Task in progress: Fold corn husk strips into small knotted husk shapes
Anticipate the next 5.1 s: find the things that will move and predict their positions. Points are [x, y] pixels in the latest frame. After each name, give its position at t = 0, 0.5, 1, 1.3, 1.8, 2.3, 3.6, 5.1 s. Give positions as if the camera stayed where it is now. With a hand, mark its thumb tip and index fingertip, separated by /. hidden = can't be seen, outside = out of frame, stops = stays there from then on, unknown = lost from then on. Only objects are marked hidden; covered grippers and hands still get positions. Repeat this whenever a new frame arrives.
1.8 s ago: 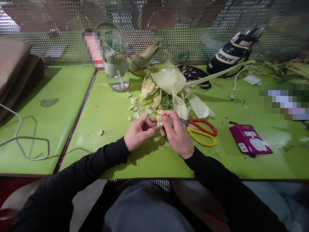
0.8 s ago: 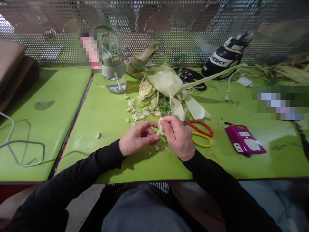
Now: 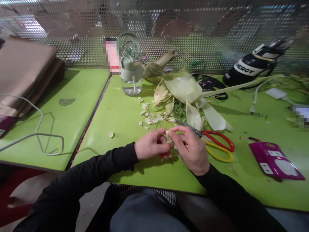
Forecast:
small knotted corn husk piece: [168, 135] [171, 139] [171, 137] [172, 139] [174, 142] [169, 135] [165, 129] [168, 139]
left hand: [180, 147]/[170, 141] [181, 146]/[172, 137] [175, 142]/[169, 131] [178, 145]/[173, 136] [178, 149]/[174, 140] [172, 144]/[171, 138] [168, 130]/[162, 125] [172, 140]/[169, 142]
right hand: [168, 133]/[169, 131] [174, 134]/[182, 136] [172, 132]/[170, 132] [179, 126]/[178, 134] [180, 131]/[182, 142] [168, 135]/[168, 128] [162, 141]/[168, 150] [171, 132]/[170, 138]

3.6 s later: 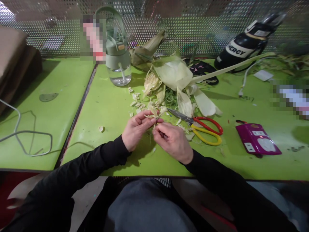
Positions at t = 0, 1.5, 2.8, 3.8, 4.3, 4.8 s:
small knotted corn husk piece: [155, 118] [159, 128] [165, 134] [161, 124] [162, 127] [158, 121]
left hand: [158, 119]/[152, 114] [163, 128]/[161, 131] [166, 138]/[166, 138] [163, 128]/[160, 131] [161, 131]/[161, 135] [155, 123]/[158, 120]
right hand: [154, 130]/[159, 139] [161, 120]/[161, 126] [161, 124]/[161, 125] [164, 119]/[163, 116] [166, 120]/[168, 121] [159, 125]/[161, 130]

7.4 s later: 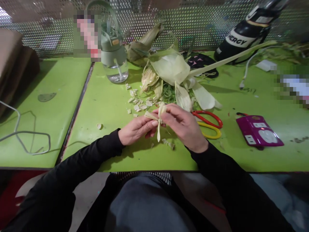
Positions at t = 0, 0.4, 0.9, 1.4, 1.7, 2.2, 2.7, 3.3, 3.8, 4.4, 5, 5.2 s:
small knotted corn husk piece: [159, 120] [163, 126] [158, 120] [159, 124] [161, 127] [158, 130] [154, 132] [153, 113] [155, 110] [157, 116] [154, 112] [155, 113]
left hand: [159, 121]/[161, 130] [161, 130]/[157, 137] [159, 123]/[156, 129] [157, 123]/[160, 130] [159, 125]/[161, 139] [162, 132]/[158, 139] [159, 135]/[154, 143] [158, 119]/[157, 121] [156, 117]/[159, 116] [160, 121]/[158, 127] [157, 117]/[158, 116] [157, 119]/[158, 117]
right hand: [162, 112]/[159, 117] [160, 115]/[162, 121] [160, 121]/[165, 128] [164, 123]/[169, 133] [170, 114]/[160, 108] [159, 127]/[166, 133] [158, 125]/[172, 137] [159, 118]/[152, 110] [157, 113]/[154, 108] [154, 121]/[157, 115] [158, 114]/[155, 105] [157, 114]/[157, 109]

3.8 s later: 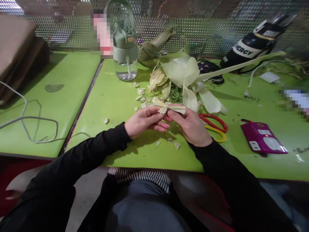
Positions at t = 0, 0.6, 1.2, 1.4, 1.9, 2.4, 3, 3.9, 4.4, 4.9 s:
small knotted corn husk piece: [165, 108] [168, 114] [163, 110] [164, 111] [169, 119] [170, 120] [166, 117] [170, 120] [167, 113] [164, 111]
left hand: [165, 115]/[168, 115] [172, 118]/[167, 124] [166, 115]/[166, 115] [167, 117]/[167, 116] [172, 121]/[163, 127] [174, 123]/[167, 129] [170, 120]/[169, 123] [172, 123]/[166, 128] [166, 117]/[170, 118] [165, 115]/[165, 112]
right hand: [167, 111]/[164, 106] [165, 118]/[168, 112] [169, 111]/[165, 103] [167, 112]/[167, 107] [171, 111]/[171, 105] [170, 113]/[168, 117] [184, 106]/[176, 103] [170, 128]/[174, 140] [172, 120]/[173, 126] [171, 118]/[173, 112]

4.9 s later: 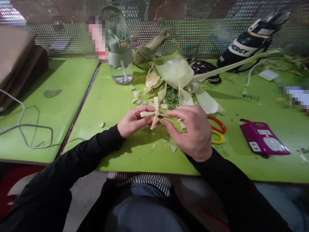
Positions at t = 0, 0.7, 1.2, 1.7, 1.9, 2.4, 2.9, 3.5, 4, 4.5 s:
small knotted corn husk piece: [157, 113] [162, 118] [162, 119] [159, 119] [161, 119] [162, 121] [164, 119] [162, 119] [160, 119] [159, 118]
left hand: [158, 117]/[158, 115] [163, 119]/[163, 119] [163, 120]/[162, 120] [163, 120]/[160, 122] [164, 119]/[160, 122] [165, 121]/[161, 125] [165, 125]/[168, 125] [162, 123]/[165, 120] [161, 117]/[160, 125] [158, 120]/[160, 119]
right hand: [164, 120]/[165, 114] [161, 127]/[154, 126] [169, 118]/[169, 118] [162, 122]/[158, 121] [165, 121]/[160, 122] [167, 126]/[162, 124] [164, 123]/[167, 123] [159, 123]/[167, 121] [159, 123]/[164, 123] [163, 119]/[164, 119]

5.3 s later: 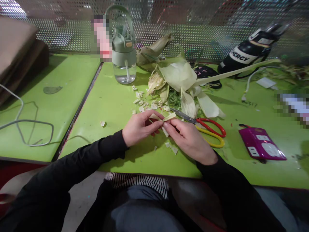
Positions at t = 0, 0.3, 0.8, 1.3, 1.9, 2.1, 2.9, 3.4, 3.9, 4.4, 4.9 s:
small knotted corn husk piece: [163, 121] [162, 121] [163, 121] [161, 120] [162, 128] [164, 128] [162, 120] [166, 122] [166, 126] [168, 132] [170, 136]
left hand: [166, 123]/[163, 119] [165, 124]/[163, 120] [163, 124]/[162, 121] [161, 118]/[157, 119] [164, 127]/[155, 136] [160, 128]/[159, 136] [166, 124]/[161, 123] [169, 123]/[161, 125] [169, 128]/[162, 129] [171, 134]/[166, 135] [172, 138]/[168, 142]
right hand: [162, 124]/[165, 131] [162, 126]/[167, 137] [161, 129]/[173, 138] [162, 120]/[164, 126] [164, 128]/[169, 136] [166, 125]/[169, 134] [162, 124]/[165, 133] [165, 129]/[171, 140] [171, 119]/[169, 124] [172, 122]/[171, 128] [168, 122]/[169, 128]

